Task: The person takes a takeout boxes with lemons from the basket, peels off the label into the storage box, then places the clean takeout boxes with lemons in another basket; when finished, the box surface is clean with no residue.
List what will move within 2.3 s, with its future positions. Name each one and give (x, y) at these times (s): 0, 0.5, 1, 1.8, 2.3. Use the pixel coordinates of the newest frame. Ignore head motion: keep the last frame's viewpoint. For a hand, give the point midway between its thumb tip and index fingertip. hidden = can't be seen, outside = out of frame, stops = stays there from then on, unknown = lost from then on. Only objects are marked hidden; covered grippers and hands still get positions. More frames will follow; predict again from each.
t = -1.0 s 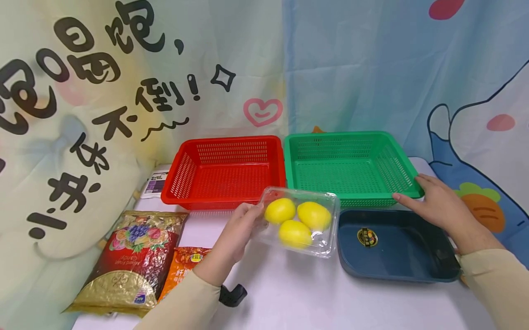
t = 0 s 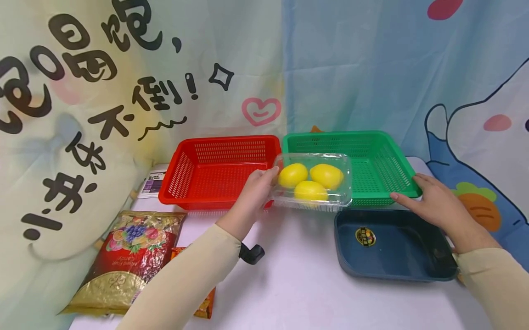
clear plastic box of three lemons: (312, 182) (324, 168) (331, 164) (336, 168) hidden
left hand: (283, 173) (295, 160) (303, 157) (308, 160) unknown

